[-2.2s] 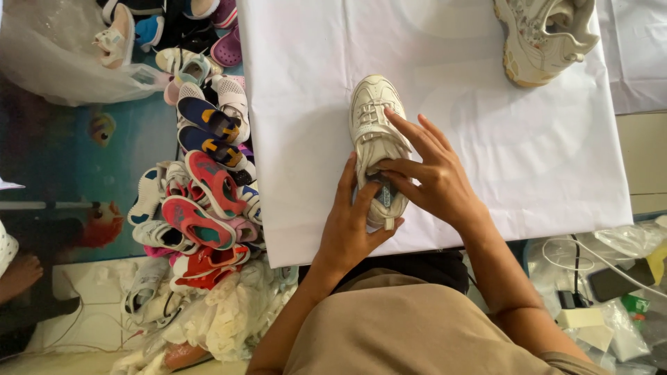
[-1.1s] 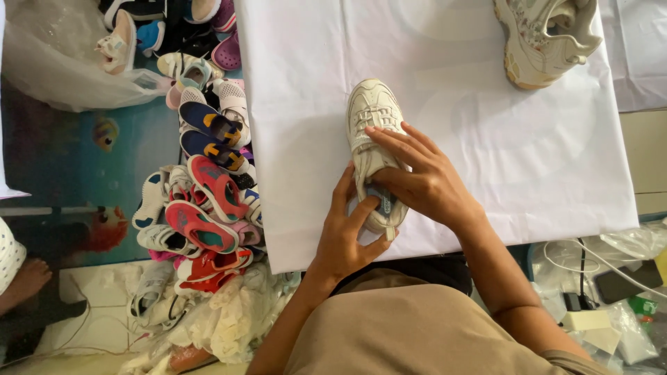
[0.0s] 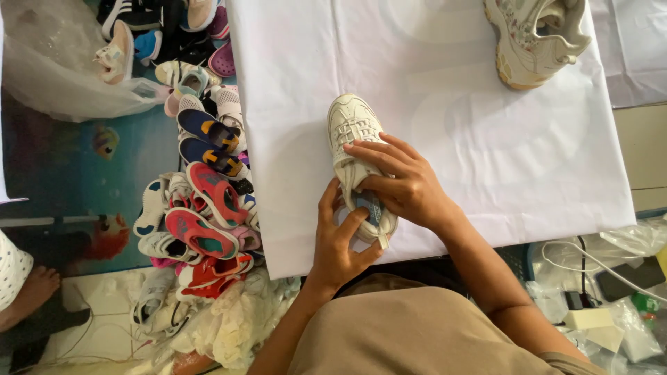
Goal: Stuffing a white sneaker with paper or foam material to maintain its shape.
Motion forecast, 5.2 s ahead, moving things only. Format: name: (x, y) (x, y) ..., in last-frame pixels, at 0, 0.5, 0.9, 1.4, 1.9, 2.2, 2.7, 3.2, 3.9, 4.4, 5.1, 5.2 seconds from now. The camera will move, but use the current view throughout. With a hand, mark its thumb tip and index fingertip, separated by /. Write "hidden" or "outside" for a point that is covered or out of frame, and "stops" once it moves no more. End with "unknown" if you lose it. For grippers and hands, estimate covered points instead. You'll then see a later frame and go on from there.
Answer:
right hand: (360, 180)/(362, 188) (374, 186)/(364, 190) (363, 183)/(363, 191) (379, 190)/(371, 190) (363, 189)/(374, 124) (363, 186)/(373, 126) (356, 192)/(386, 116) (359, 198)/(373, 124) (379, 189)/(379, 185) (378, 192)/(383, 189) (376, 185)/(380, 183) (368, 187)/(367, 189)

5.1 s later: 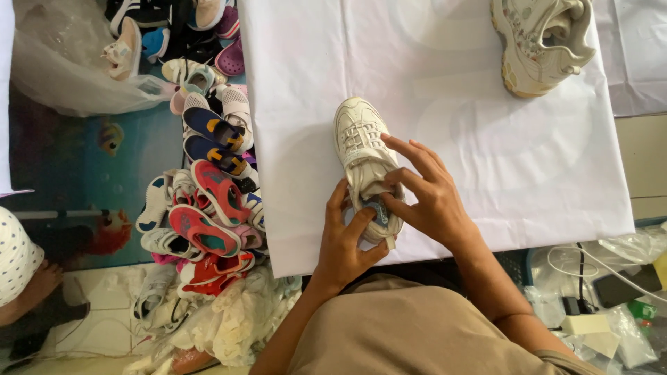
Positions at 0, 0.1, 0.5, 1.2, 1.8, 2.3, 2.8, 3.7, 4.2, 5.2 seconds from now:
right hand: (385, 186)/(389, 185) (377, 188)/(376, 190) (363, 199)/(367, 196) (364, 208)/(376, 193) (366, 229)/(370, 193) (358, 238)/(366, 195) (354, 238)/(364, 197) (375, 212)/(388, 195) (363, 232)/(387, 191) (377, 201)/(383, 188)

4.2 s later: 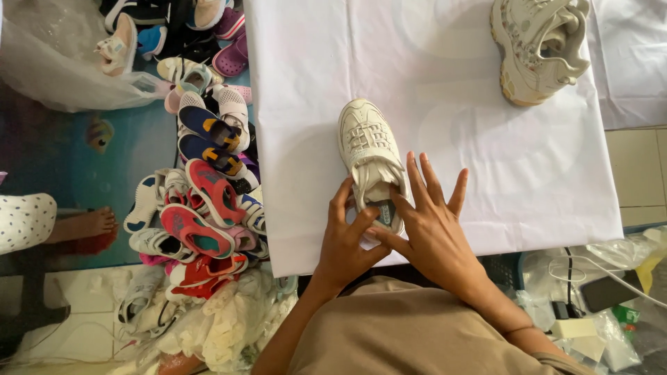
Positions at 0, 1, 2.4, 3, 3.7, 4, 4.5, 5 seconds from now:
right hand: (368, 231)/(392, 191) (383, 201)/(388, 188) (395, 185)/(393, 189) (394, 193)/(371, 196) (368, 213)/(369, 193) (370, 224)/(365, 198) (377, 240)/(370, 191) (390, 207)/(389, 189)

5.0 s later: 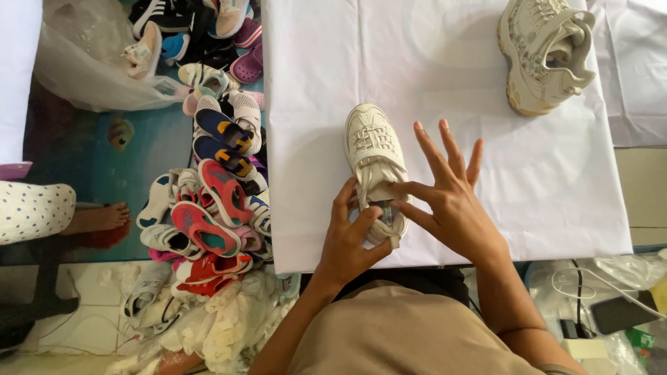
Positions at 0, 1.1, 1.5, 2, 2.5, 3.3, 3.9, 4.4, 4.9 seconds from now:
right hand: (392, 207)/(392, 189) (394, 196)/(400, 188) (389, 196)/(397, 173) (393, 190)/(401, 186) (381, 196)/(385, 188) (368, 196)/(375, 194) (366, 228)/(374, 193) (357, 256)/(366, 196) (377, 233)/(375, 196)

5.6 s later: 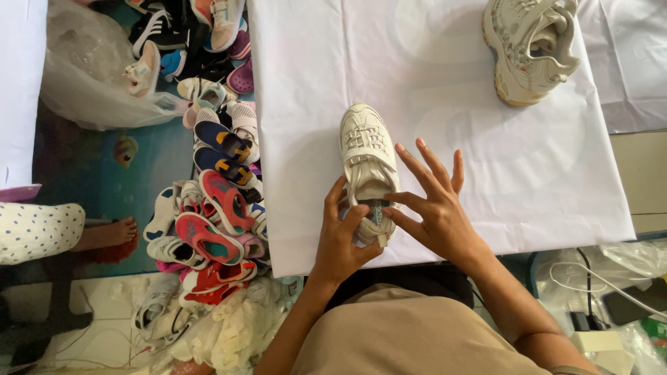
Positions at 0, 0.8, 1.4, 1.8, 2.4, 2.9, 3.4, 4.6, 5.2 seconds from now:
left hand: (388, 238)/(373, 214) (390, 239)/(374, 213) (394, 236)/(371, 212) (389, 237)/(373, 214) (387, 235)/(373, 210) (389, 233)/(379, 206) (381, 187)/(377, 173) (411, 217)/(383, 181) (418, 227)/(388, 187)
right hand: (380, 206)/(388, 199) (384, 206)/(386, 200) (362, 234)/(393, 194) (364, 225)/(387, 191) (360, 229)/(363, 193) (384, 224)/(392, 183) (359, 226)/(408, 169) stops

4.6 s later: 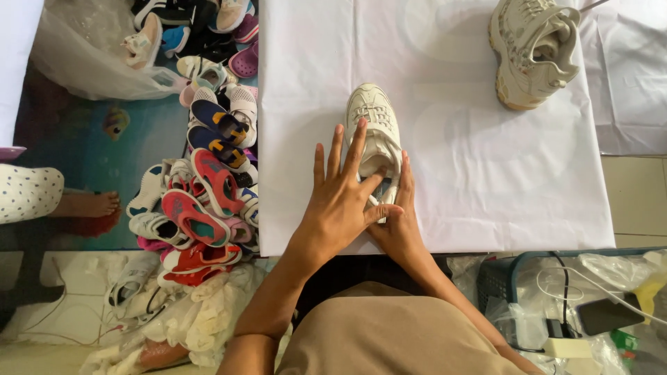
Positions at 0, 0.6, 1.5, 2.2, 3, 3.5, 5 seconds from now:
left hand: (407, 207)/(382, 171) (412, 219)/(386, 179) (409, 203)/(358, 166) (414, 203)/(380, 164) (420, 189)/(369, 165) (425, 192)/(377, 158) (435, 203)/(389, 174)
right hand: (354, 219)/(406, 159) (353, 214)/(405, 159) (367, 204)/(406, 163) (360, 205)/(404, 162) (366, 211)/(403, 163) (364, 210)/(402, 167) (413, 198)/(402, 155)

